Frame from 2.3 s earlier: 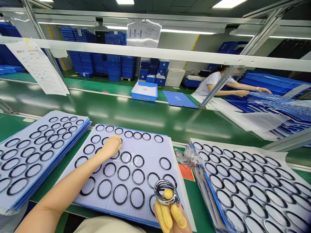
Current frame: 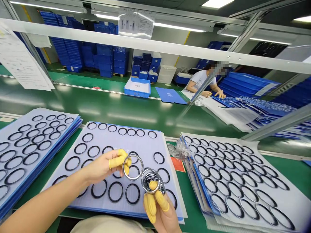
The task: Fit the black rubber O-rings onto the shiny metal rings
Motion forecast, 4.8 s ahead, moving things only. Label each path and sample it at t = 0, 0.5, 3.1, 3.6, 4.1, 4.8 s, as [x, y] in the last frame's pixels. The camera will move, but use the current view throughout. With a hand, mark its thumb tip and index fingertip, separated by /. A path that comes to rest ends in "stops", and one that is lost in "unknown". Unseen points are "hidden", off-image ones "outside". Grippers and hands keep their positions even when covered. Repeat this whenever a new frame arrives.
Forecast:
stack of shiny metal rings: [153, 181] [151, 185] hidden hidden [167, 184] [164, 192]
shiny metal ring: [133, 166] [141, 186] hidden hidden hidden hidden
shiny metal ring: [87, 137] [87, 137] hidden [89, 140] [143, 169] [153, 189]
left hand: [127, 155]/[124, 163] [138, 170]/[135, 177] unknown
right hand: [157, 190]/[150, 194] [155, 198]/[142, 201] unknown

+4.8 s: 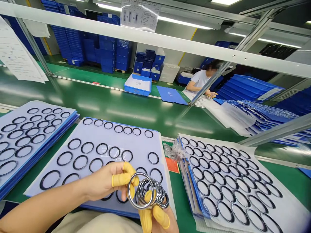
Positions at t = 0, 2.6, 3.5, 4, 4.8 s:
stack of shiny metal rings: [153, 195] [142, 208] [135, 204] [139, 209] [135, 216]
left hand: [135, 176]/[133, 184] [127, 197]/[132, 224] [131, 193]/[134, 207] [127, 202]/[128, 210] [123, 199]/[122, 232]
right hand: [156, 209]/[148, 194] outside/[135, 178] outside/[114, 218] outside/[117, 219] outside/[128, 192]

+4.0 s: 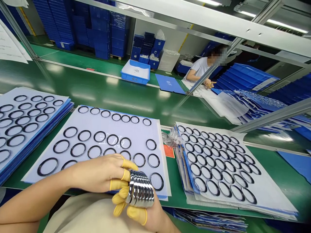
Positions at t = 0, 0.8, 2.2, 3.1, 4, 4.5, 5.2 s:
stack of shiny metal rings: [140, 189] [137, 195] [135, 187] [136, 191] [133, 199] [133, 197] [131, 186]
left hand: [128, 184]/[129, 191] [124, 182]/[123, 210] [128, 181]/[132, 189] [128, 177]/[126, 198] [130, 206]/[129, 201] [133, 201]/[125, 197] [129, 192]/[124, 190]
right hand: [129, 217]/[118, 199] outside/[129, 175] outside/[111, 200] outside/[125, 169] [112, 230]/[124, 181] [113, 221]/[128, 168] [118, 208]/[119, 167]

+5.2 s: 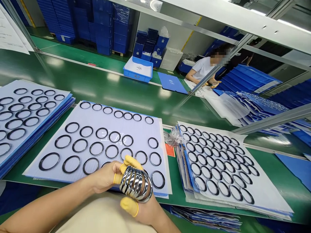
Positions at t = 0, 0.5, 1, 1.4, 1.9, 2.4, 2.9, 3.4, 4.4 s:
stack of shiny metal rings: [136, 184] [136, 183] [134, 181] [132, 181] stops
left hand: [134, 189]/[128, 187] [131, 186]/[126, 188] [134, 188]/[128, 188] [133, 185]/[129, 187] [131, 183]/[131, 186] [133, 179]/[131, 183] [135, 185]/[131, 189] stops
right hand: [123, 206]/[123, 164] [126, 216]/[118, 177] [146, 187]/[130, 170] [142, 194]/[124, 175] [149, 182]/[128, 171] [141, 192]/[132, 190] [131, 197]/[137, 203] [131, 195]/[132, 200] [128, 199]/[128, 202]

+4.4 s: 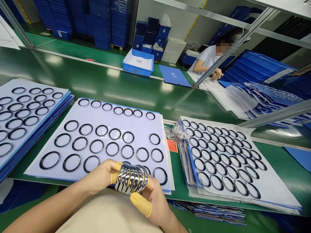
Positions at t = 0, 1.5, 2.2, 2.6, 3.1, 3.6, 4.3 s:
stack of shiny metal rings: [132, 179] [133, 175] [135, 172] [138, 173] [137, 176] [138, 179] [137, 188]
left hand: [133, 185]/[128, 187] [136, 182]/[129, 185] [134, 178]/[133, 180] [136, 175]/[135, 182] [133, 171]/[140, 180] [131, 173]/[137, 185] [114, 204]/[115, 210]
right hand: [127, 201]/[128, 202] [136, 190]/[131, 196] [139, 182]/[133, 188] [137, 187]/[134, 193] [133, 190]/[131, 197] [132, 196]/[123, 207] [123, 204]/[117, 199]

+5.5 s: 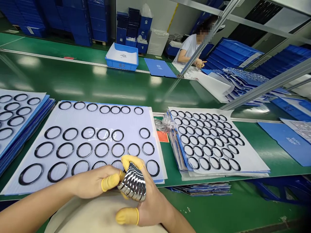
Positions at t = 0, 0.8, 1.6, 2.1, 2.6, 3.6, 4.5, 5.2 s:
stack of shiny metal rings: [133, 183] [126, 180] [131, 183] [132, 183] [135, 184] [121, 189] [110, 173] [62, 150]
left hand: [120, 176]/[125, 200] [118, 173]/[127, 183] [117, 185]/[116, 192] [115, 210]/[117, 220] [119, 214]/[126, 217] [119, 180]/[122, 193] [101, 172]/[113, 174] [43, 156]/[55, 156]
right hand: [114, 226]/[121, 167] [119, 205]/[113, 178] [122, 223]/[108, 201] outside/[105, 192] outside/[113, 188] [113, 223]/[118, 171] [106, 192]/[106, 185] [60, 152]/[65, 152]

